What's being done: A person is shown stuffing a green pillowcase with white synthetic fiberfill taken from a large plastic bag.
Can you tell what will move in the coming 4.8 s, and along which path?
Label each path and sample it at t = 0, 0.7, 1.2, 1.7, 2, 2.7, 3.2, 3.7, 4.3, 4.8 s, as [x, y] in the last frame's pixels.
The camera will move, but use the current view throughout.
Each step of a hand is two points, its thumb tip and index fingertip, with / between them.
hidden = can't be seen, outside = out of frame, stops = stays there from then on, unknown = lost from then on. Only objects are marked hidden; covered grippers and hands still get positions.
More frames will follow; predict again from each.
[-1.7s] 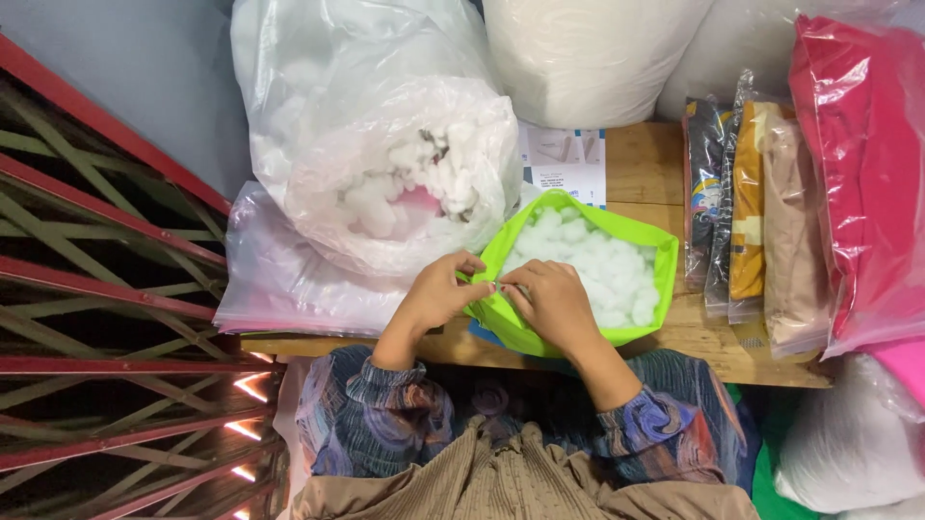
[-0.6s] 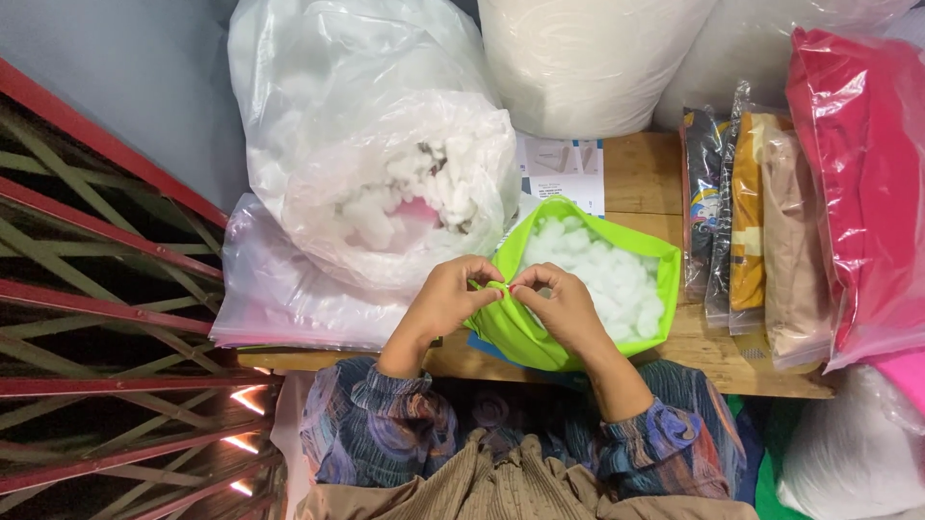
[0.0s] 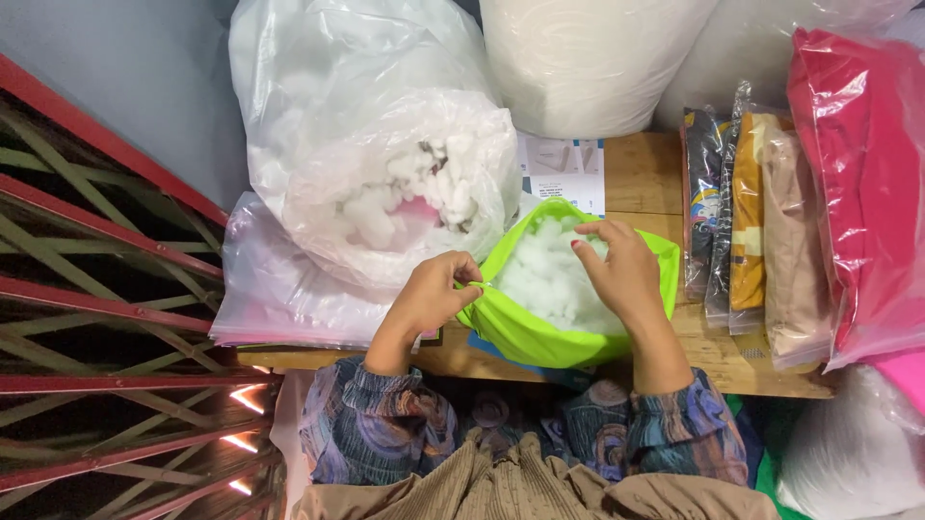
lime green pillowcase with stuffing: [571, 285] [562, 297] [569, 287] [567, 292] [567, 283] [572, 289] [568, 280] [565, 274] [569, 263] [562, 272]
left hand: [475, 290]/[478, 282] [524, 298]/[518, 286] [521, 285]/[528, 278] [524, 308]/[526, 276] [573, 302]/[560, 259] [577, 328]/[571, 254] [526, 276]/[525, 271] [533, 333]/[552, 269] [563, 306]/[564, 257] [554, 307]/[543, 261]
right hand: [578, 245]/[576, 231] [562, 302]/[562, 269] [594, 297]/[588, 278] [578, 325]/[576, 279] [581, 266]/[578, 242] [579, 333]/[569, 277] [582, 282]/[582, 273] [587, 338]/[563, 268] [599, 307]/[587, 242] [573, 266]/[572, 240]

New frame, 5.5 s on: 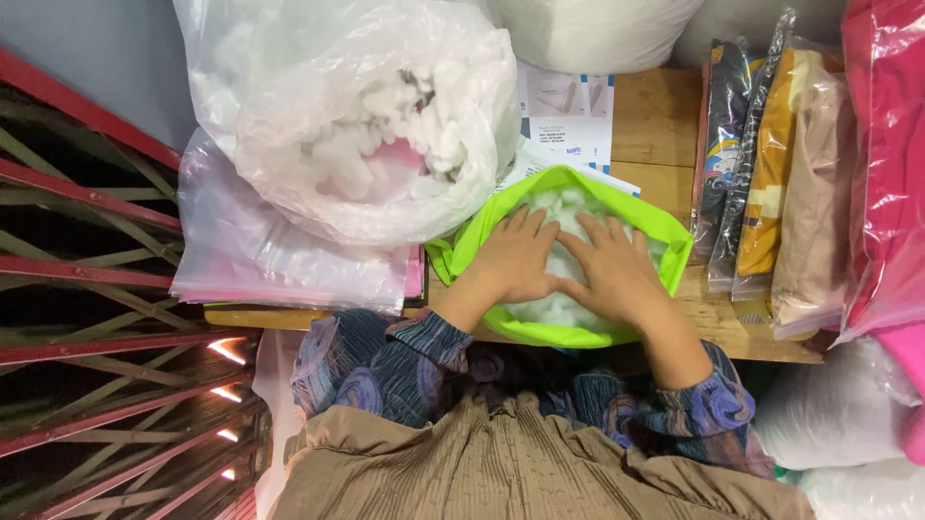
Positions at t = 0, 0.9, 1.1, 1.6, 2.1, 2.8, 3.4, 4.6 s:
left hand: [563, 285]/[557, 231] [603, 294]/[612, 256] [576, 294]/[594, 247] [570, 304]/[578, 237] [569, 273]/[586, 222] [561, 258]/[555, 217] [488, 188]/[484, 161] [445, 171]/[432, 96]
right hand: [556, 284]/[556, 237] [639, 270]/[622, 255] [620, 299]/[599, 250] [619, 304]/[582, 242] [641, 270]/[640, 196] [573, 242]/[583, 202] [520, 218]/[517, 195] [492, 141]/[468, 96]

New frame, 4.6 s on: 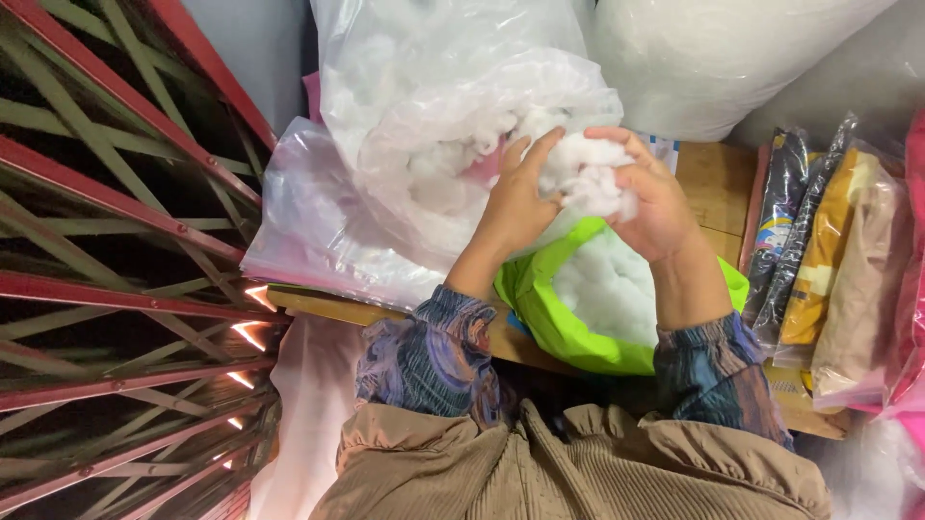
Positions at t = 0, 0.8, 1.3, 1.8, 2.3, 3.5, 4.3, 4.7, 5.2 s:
handful of white fiberfill: [588, 176] [664, 254] [672, 276] [654, 269] [655, 278] [657, 274] [662, 270] hidden hidden
left hand: [557, 199]/[560, 130] [623, 246]/[643, 201] [666, 284]/[659, 236] [621, 251]/[622, 255] [640, 288]/[641, 269] [644, 268]/[641, 262] [636, 274]/[647, 247] [623, 293]/[624, 270] [624, 319]/[615, 315]
right hand: [609, 179]/[591, 137] [718, 262]/[713, 239] [678, 262]/[682, 234] [694, 256]/[691, 245] [663, 295]/[658, 268] [649, 271]/[650, 250] [675, 279]/[675, 240] [683, 282]/[682, 256] [679, 324]/[667, 300]

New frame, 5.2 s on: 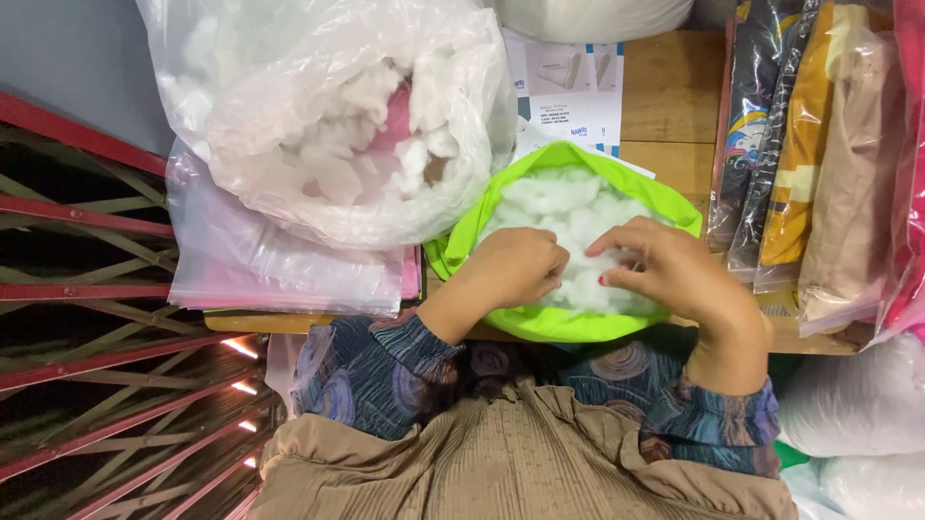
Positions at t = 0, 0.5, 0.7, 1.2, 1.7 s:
left hand: [554, 284]/[545, 281] [523, 328]/[507, 310] [533, 326]/[528, 317] [600, 273]/[558, 237] [526, 257]/[534, 235]
right hand: [607, 283]/[592, 257] [595, 278]/[575, 259] [591, 281]/[581, 269] [625, 221]/[624, 192] [605, 231]/[603, 209]

